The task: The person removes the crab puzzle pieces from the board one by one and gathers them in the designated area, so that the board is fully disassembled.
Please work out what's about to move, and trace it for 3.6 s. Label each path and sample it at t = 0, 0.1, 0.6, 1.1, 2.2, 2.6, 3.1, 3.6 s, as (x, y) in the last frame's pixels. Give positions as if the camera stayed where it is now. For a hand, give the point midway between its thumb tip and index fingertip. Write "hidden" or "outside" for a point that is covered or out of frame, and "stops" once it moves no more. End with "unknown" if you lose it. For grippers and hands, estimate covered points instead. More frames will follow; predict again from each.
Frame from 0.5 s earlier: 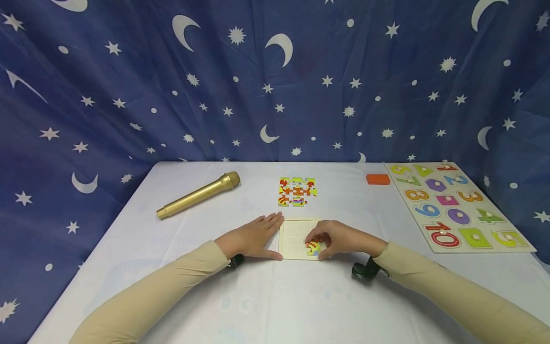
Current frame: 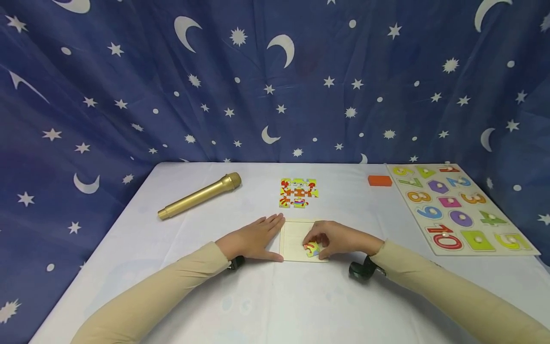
colorful crab puzzle piece: (312, 249) (312, 249) (307, 248) (309, 247) (317, 204) (315, 203) (313, 202) hidden
right hand: (310, 252) (309, 252) (305, 249) (307, 248) (318, 206) stops

